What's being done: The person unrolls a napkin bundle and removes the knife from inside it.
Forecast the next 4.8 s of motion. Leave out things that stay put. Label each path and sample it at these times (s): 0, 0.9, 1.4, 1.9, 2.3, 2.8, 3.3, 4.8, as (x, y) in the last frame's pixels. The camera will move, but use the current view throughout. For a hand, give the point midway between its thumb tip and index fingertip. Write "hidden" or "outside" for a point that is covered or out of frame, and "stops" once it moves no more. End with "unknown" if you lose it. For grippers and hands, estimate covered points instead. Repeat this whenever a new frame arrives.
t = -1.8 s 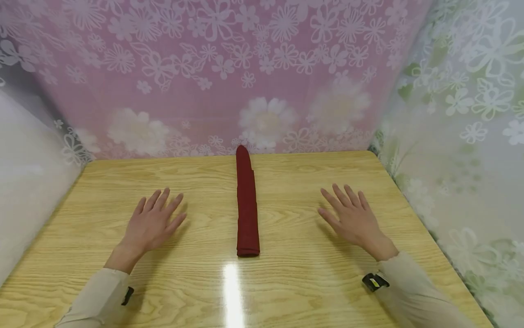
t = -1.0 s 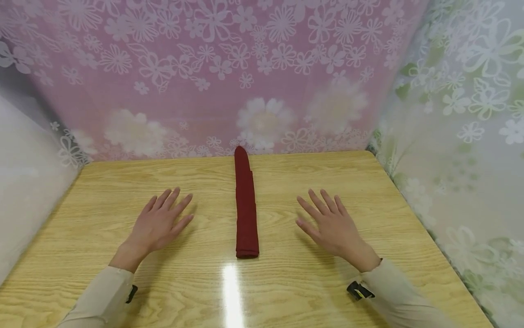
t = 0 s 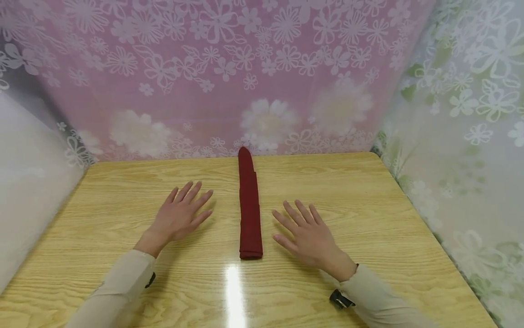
left hand: (217, 203) (228, 196) (237, 193) (244, 190) (250, 191) unknown

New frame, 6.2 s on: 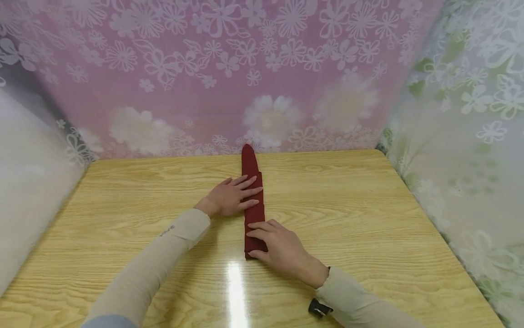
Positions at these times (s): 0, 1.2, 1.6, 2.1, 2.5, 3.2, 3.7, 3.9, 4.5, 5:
dark red cloth napkin: (255, 210) (256, 212) (256, 212) (257, 213) (259, 214) (259, 215) stops
right hand: (254, 243) (258, 241) (261, 239) (274, 237) (282, 235) (293, 234) (304, 237) (308, 237) (313, 238) (316, 239)

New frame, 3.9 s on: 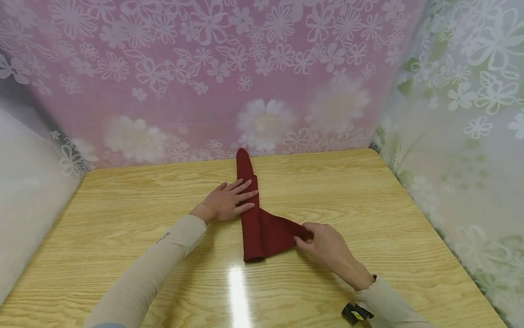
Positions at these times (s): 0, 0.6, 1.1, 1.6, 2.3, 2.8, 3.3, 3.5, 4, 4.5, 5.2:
right hand: (303, 238) (308, 238) (312, 239) (314, 237) (300, 231) (297, 231) stops

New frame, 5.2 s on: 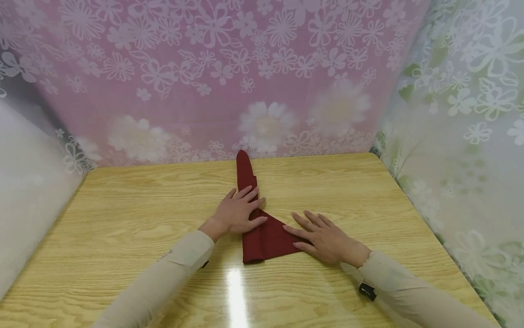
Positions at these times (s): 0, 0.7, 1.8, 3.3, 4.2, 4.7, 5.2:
dark red cloth napkin: (258, 225) (258, 225) (255, 224) (246, 225) stops
left hand: (271, 208) (266, 211) (257, 210) (244, 214) unknown

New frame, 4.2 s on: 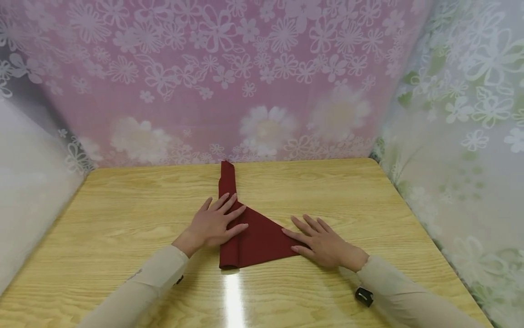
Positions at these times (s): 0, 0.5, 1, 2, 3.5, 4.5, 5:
dark red cloth napkin: (245, 227) (245, 226) (243, 227) (236, 226) (232, 227) stops

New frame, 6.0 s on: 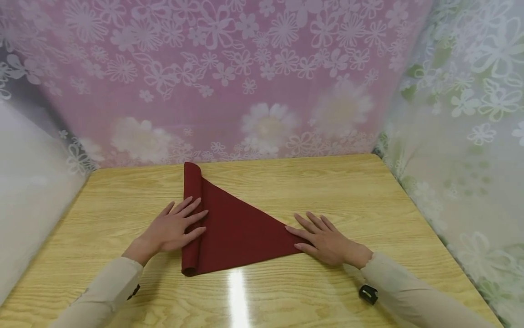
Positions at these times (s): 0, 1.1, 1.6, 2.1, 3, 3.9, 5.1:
left hand: (211, 219) (208, 221) (213, 223) (204, 223) (190, 223) (196, 225) (187, 224)

